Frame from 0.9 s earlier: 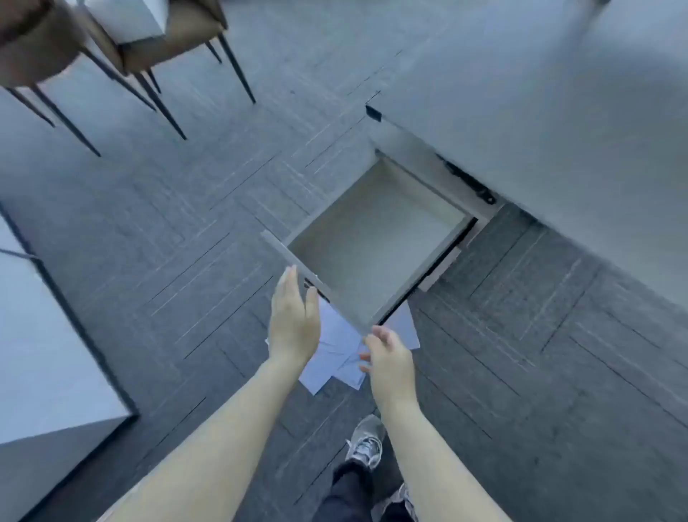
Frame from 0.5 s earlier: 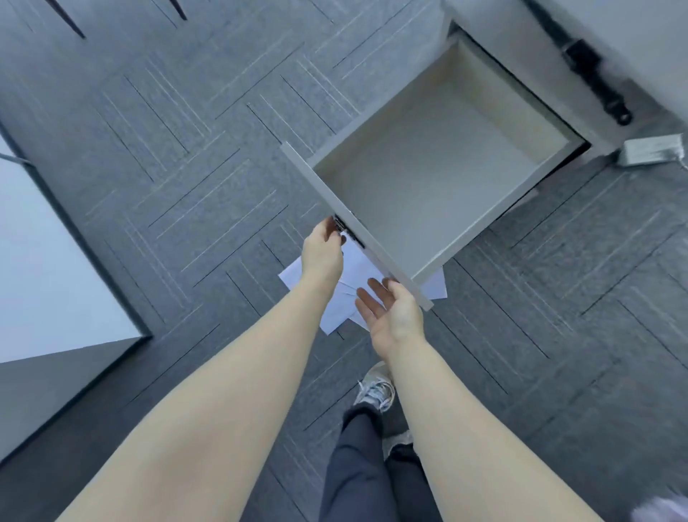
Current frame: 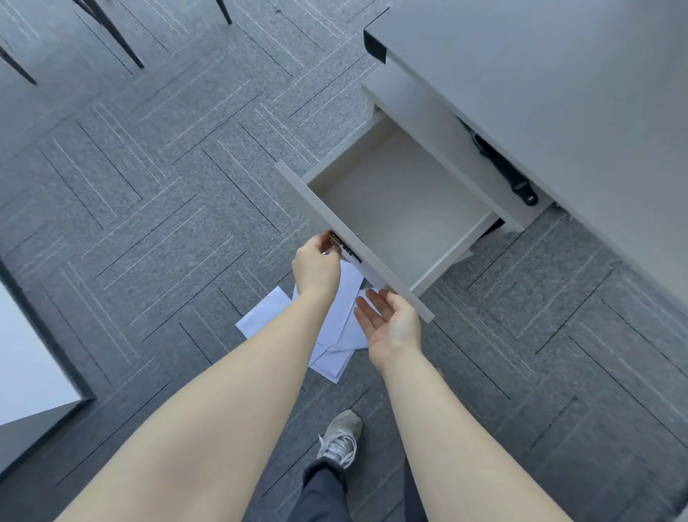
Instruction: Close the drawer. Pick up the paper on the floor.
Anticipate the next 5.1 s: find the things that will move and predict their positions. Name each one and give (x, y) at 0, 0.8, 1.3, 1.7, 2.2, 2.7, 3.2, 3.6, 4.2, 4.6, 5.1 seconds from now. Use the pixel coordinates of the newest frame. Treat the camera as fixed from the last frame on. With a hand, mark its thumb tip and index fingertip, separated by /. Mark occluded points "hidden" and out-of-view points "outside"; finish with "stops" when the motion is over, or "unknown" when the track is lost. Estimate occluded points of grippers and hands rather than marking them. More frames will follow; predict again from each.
grey cabinet drawer: (387, 210) (426, 178) (422, 174) hidden hidden hidden hidden hidden hidden hidden hidden
stack of white paper sheets: (335, 323) (335, 323) (335, 323) (335, 323) (348, 295) (364, 311) (367, 315) (359, 282) (359, 309) (362, 324) (324, 279)
left hand: (334, 254)/(340, 233) (414, 172)/(410, 166) (411, 171)/(404, 181) (293, 335)/(290, 334) (296, 318)/(287, 318) (286, 343)/(262, 355) (277, 344)/(259, 361) (255, 347)/(251, 345) (294, 327)/(284, 326) (316, 330)/(296, 329) (290, 326)/(284, 319)
right hand: (383, 296)/(372, 292) (466, 217)/(454, 216) (446, 224)/(437, 219) (351, 308)/(351, 309) (333, 310)/(340, 314) (353, 298)/(356, 295) (358, 302)/(367, 295) (350, 294)/(348, 288) (349, 311)/(350, 309) (348, 332)/(358, 331) (325, 304)/(326, 300)

